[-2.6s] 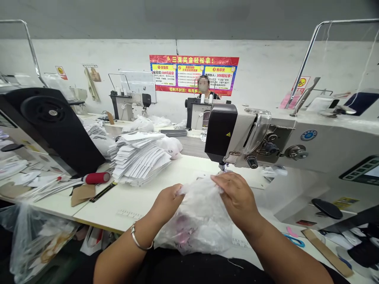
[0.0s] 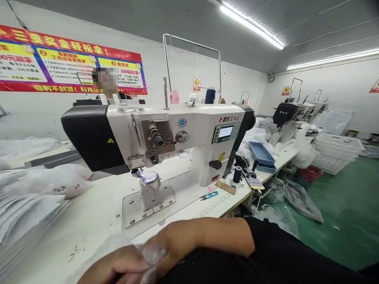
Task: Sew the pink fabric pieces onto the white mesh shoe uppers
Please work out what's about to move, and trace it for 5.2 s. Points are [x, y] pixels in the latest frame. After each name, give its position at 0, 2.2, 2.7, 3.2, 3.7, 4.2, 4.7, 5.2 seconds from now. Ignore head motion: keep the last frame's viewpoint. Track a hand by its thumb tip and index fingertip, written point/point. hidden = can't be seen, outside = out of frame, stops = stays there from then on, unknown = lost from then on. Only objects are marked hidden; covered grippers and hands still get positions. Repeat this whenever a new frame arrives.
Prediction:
white plastic bag of pink pieces: [59, 181] hidden outside [112, 278] [109, 275] [109, 276] [109, 271] [111, 272]
white plastic bag of pink pieces: hidden hidden [94, 257] [156, 241] [156, 234] [157, 234] stops

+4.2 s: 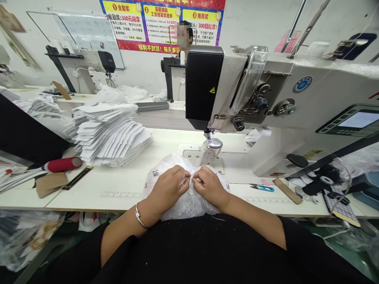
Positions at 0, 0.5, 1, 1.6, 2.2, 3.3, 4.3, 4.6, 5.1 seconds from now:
white plastic bag of pink pieces: [174, 192] [174, 189] [175, 190] [176, 192] [176, 192] hidden [149, 183] [156, 177] [166, 186]
white plastic bag of pink pieces: [210, 188] [211, 188] [211, 189] [212, 192] [215, 191] [231, 185] [204, 182] [224, 177] [224, 177]
right hand: [195, 179]/[195, 182] [193, 179]/[192, 179] [195, 179]/[196, 179] [192, 180]/[190, 179] [211, 162]/[212, 165] [242, 152]/[240, 158] [228, 152]/[219, 153] [228, 162]/[235, 145] [193, 163]/[194, 166]

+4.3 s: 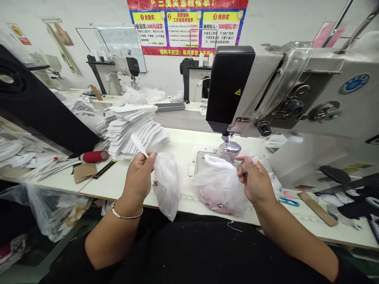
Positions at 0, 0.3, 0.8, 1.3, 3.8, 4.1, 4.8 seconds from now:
white plastic bag of pink pieces: [165, 181] [172, 177] [181, 186] [177, 178] [192, 176] [197, 184] [187, 206]
white plastic bag of pink pieces: [220, 187] [256, 186] stops
long clear plastic bag of pink pieces: hidden hidden hidden hidden [197, 207] [173, 186] [114, 132]
left hand: [155, 156]/[155, 156] [166, 160]/[163, 153] [169, 169]/[166, 166] [152, 168]/[143, 153] [194, 202]/[198, 181] unknown
right hand: [247, 157]/[236, 158] [248, 169]/[258, 151] [208, 166]/[209, 169] [220, 165]/[219, 171] [210, 222]/[203, 230] [209, 175]/[204, 168] [200, 185]/[196, 171]

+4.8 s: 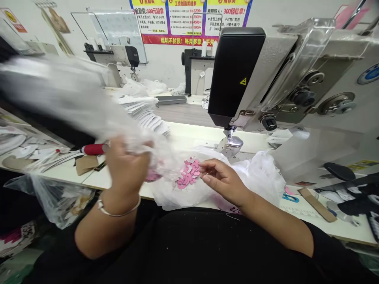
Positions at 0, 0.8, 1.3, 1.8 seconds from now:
long clear plastic bag of pink pieces: [113, 122] [203, 177] [201, 175] [201, 173]
left hand: [163, 149]/[153, 144] [203, 177]/[198, 163] [186, 168]/[180, 172] [172, 174]/[171, 177]
right hand: [200, 178]/[197, 165] [201, 177]/[201, 166] [230, 157]/[232, 158] [229, 155]/[226, 154]

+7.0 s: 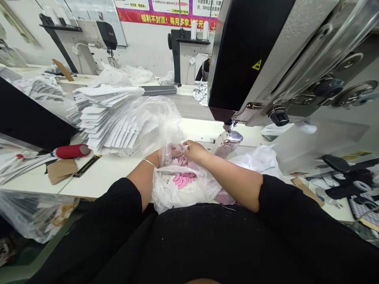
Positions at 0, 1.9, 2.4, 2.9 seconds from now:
long clear plastic bag of pink pieces: [157, 128] [146, 125] stops
left hand: [184, 150]/[183, 150] [178, 142]/[177, 140] [178, 143]/[179, 144] [178, 144]/[177, 144]
right hand: [182, 154]/[182, 145] [184, 121]/[185, 116] [185, 137]/[184, 132] [179, 137]/[181, 133]

